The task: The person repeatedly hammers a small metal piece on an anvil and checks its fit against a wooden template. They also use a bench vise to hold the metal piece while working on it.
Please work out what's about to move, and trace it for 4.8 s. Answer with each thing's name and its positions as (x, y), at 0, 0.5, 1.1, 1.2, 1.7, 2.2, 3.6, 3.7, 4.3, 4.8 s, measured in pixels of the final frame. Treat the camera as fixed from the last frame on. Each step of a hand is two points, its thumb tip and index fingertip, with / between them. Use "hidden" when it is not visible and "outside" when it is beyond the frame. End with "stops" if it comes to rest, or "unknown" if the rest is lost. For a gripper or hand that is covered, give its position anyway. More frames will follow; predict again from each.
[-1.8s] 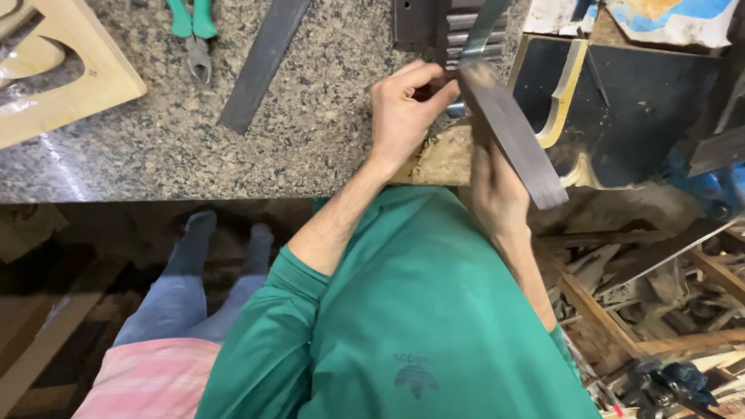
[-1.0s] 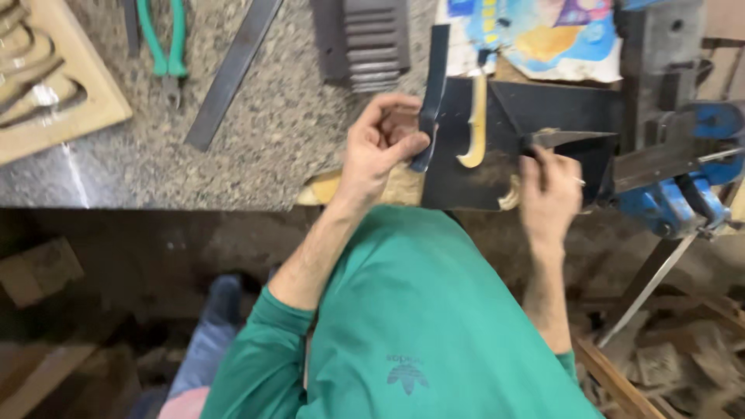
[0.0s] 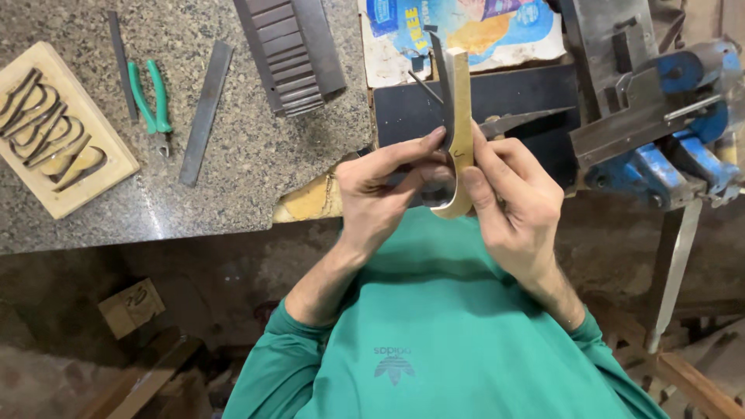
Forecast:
wooden-handled hammer: (495, 130) (495, 130) (495, 130) (495, 130) (495, 130) (490, 161) (327, 137) (330, 136) stops
bent blue steel strip: (446, 116) (456, 112) (457, 116) (461, 117) (433, 116) (304, 119) (302, 90) stops
hook-shaped wooden template: (461, 134) (469, 128) (476, 134) (479, 135) (448, 128) (436, 93) stops
left hand: (436, 168)/(438, 132) (446, 166)/(442, 129) (447, 174)/(444, 133) (451, 178)/(451, 134) (434, 163)/(421, 118) (321, 138)/(317, 127) (301, 108)/(302, 111) stops
right hand: (463, 168)/(471, 126) (471, 169)/(477, 130) (471, 173)/(478, 133) (474, 177)/(480, 137) (458, 161)/(455, 131) (481, 177)/(505, 150) (349, 189)/(347, 157) (351, 193)/(348, 161) (348, 191)/(351, 161) (355, 194)/(355, 163)

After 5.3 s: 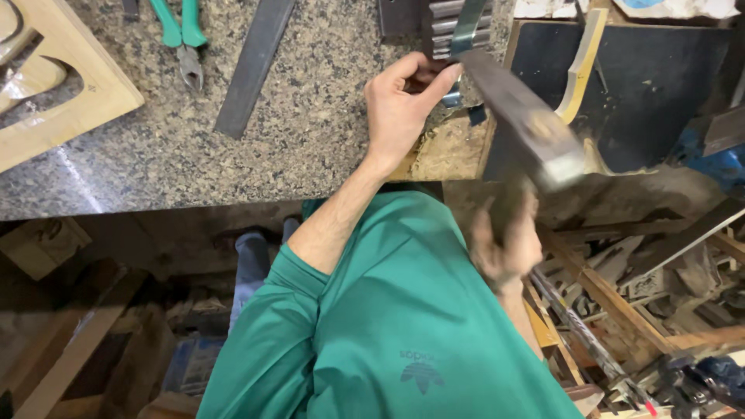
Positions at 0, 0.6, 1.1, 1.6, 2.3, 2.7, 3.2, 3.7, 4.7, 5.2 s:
wooden-handled hammer: (526, 163) (525, 148) (623, 171) (626, 155) stops
bent blue steel strip: (462, 42) (466, 36) (486, 94) (587, 161) (731, 218) (739, 216) (732, 214) (734, 243) outside outside
hook-shaped wooden template: (581, 70) (581, 70) (581, 70) (574, 81) (635, 177) (641, 180) (647, 187) (642, 198) (719, 265) (738, 318)
left hand: (451, 74)/(444, 76) (453, 75)/(444, 78) (474, 142)/(465, 104) (560, 213)/(559, 164) (655, 268)/(716, 245) (669, 279)/(700, 247) (665, 284)/(682, 248) (674, 300)/(696, 269) (672, 302)/(695, 281) outside
right hand: (483, 213)/(527, 197) (489, 208)/(533, 187) (604, 206)/(644, 188) (590, 128)/(606, 111) (714, 298)/(737, 258) (720, 298)/outside (721, 305)/outside (721, 311)/outside outside outside

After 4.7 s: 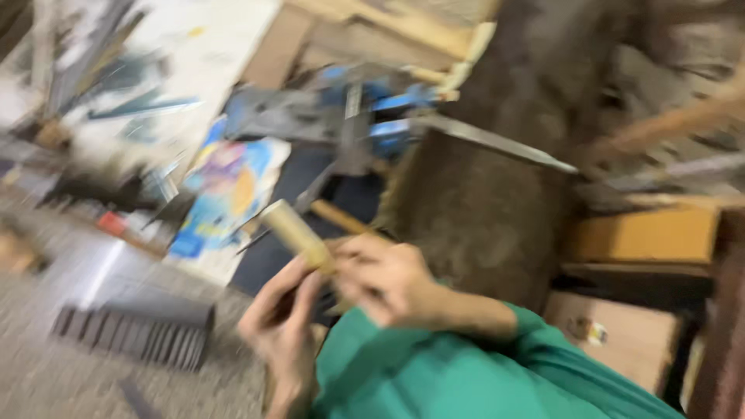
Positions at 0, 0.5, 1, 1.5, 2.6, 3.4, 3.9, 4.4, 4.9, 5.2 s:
wooden-handled hammer: (332, 214) (332, 214) (332, 214) (332, 214) (327, 232) (521, 181) (501, 147) (503, 157) (433, 185) (339, 236)
bent blue steel strip: (283, 250) (330, 217) (296, 237) (202, 282) (258, 249) (461, 153) (460, 142) (460, 143) (377, 181) (274, 242)
hook-shaped wooden template: (305, 244) (353, 232) (319, 243) (235, 284) (298, 246) stops
left hand: (312, 285)/(304, 266) (352, 260)/(342, 239) (318, 275)/(305, 253) (233, 313)/(221, 294) (263, 279)/(257, 262) (459, 165)/(451, 163) (460, 155)/(453, 154) (458, 155)/(451, 153) (383, 197)/(378, 193) (286, 256)/(279, 250)
right hand: (342, 287)/(333, 275) (373, 252)/(361, 225) (337, 265)/(321, 240) (247, 305)/(226, 283) (354, 257)/(343, 234) (502, 221)/(515, 195) (486, 194)/(496, 162) (489, 203)/(503, 175) (443, 228)/(441, 190) (375, 244)/(357, 216)

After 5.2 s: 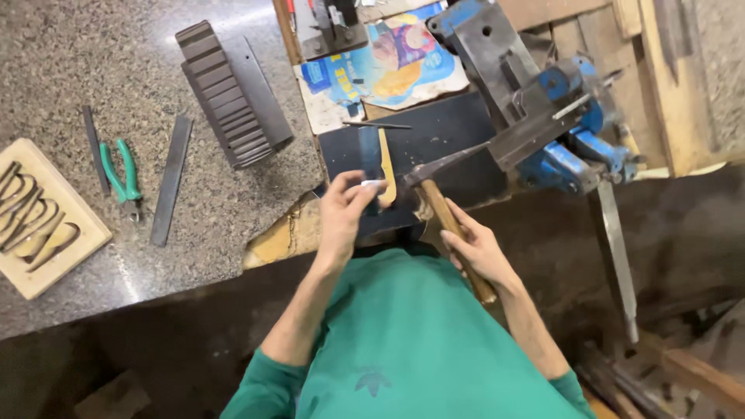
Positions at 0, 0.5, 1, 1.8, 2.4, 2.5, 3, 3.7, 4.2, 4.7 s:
wooden-handled hammer: (440, 209) (386, 202) (386, 202) (386, 202) (386, 202) (386, 202) (386, 202) (386, 202) (414, 184) (416, 187)
bent blue steel strip: (370, 165) (284, 234) (288, 172) (258, 197) (275, 198) (271, 199) (274, 206) (323, 174) (347, 154) (274, 173)
hook-shaped wooden template: (387, 169) (357, 199) (347, 175) (317, 188) (326, 194) (326, 193) (336, 194) (370, 174) (381, 198) (381, 198)
left hand: (371, 186)/(367, 175) (288, 243)/(284, 229) (297, 205)/(294, 180) (284, 244)/(259, 207) (298, 246)/(275, 206) (298, 251)/(273, 210) (308, 260)/(273, 225) (329, 208)/(320, 178) (351, 182)/(352, 167) (277, 196)/(277, 173)
right hand: (444, 236)/(447, 200) (354, 221)/(361, 200) (335, 212)/(339, 177) (309, 229)/(291, 199) (317, 235)/(301, 204) (318, 238)/(301, 207) (330, 244)/(314, 212) (370, 211)/(359, 183) (421, 203)/(425, 187) (418, 211)/(427, 182)

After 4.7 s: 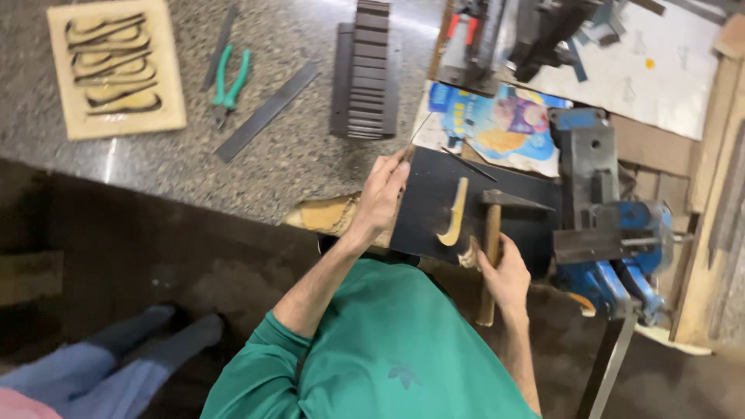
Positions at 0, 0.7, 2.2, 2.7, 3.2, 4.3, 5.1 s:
wooden-handled hammer: (494, 230) (453, 226) (453, 202) (501, 228) (510, 212) stops
bent blue steel strip: (410, 147) (368, 146) (367, 154) (373, 158) (410, 153) (465, 181) (477, 195)
hook-shaped wooden template: (456, 214) (456, 214) (456, 214) (456, 214) (463, 200) (465, 206) (479, 211)
left hand: (402, 167)/(409, 148) (366, 158)/(366, 155) (368, 163)/(368, 158) (370, 174)/(371, 160) (409, 178)/(414, 157) (450, 232)/(459, 192) (472, 230)/(479, 195)
right hand: (479, 251)/(501, 232) (440, 246)/(454, 214) (441, 225)/(457, 191) (490, 244)/(509, 226) (455, 217)/(468, 194) (467, 233)/(476, 198) (489, 234)/(499, 199)

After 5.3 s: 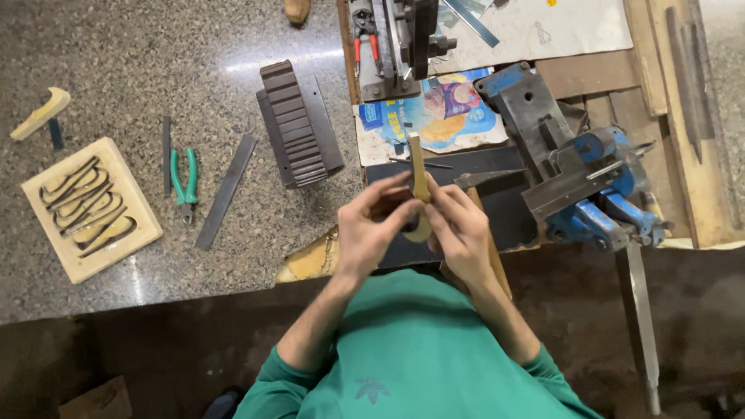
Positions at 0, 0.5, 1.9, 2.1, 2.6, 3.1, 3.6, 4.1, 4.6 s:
wooden-handled hammer: (473, 196) (471, 210) (316, 186) (305, 182) (265, 170) (233, 176) (330, 189) (375, 182) (375, 182)
bent blue steel strip: (411, 180) (331, 186) (329, 160) (328, 159) (326, 166) (324, 163) (323, 171) (351, 174) (358, 158)
hook-shaped wooden template: (419, 189) (419, 189) (419, 189) (419, 189) (419, 189) (419, 189) (419, 189) (410, 197) (368, 171)
left hand: (412, 209)/(406, 178) (340, 198)/(331, 181) (331, 180)/(329, 175) (330, 179)/(330, 173) (328, 182)/(328, 174) (330, 184)/(329, 176) (324, 189)/(327, 177) (354, 196)/(350, 180) (364, 189)/(358, 164)
right hand: (435, 210)/(430, 181) (465, 222)/(479, 207) (360, 231)/(367, 203) (357, 229)/(362, 202) (347, 225)/(353, 196) (348, 239)/(352, 207) (423, 238)/(434, 211) (410, 213)/(425, 197) (375, 192)/(376, 163)

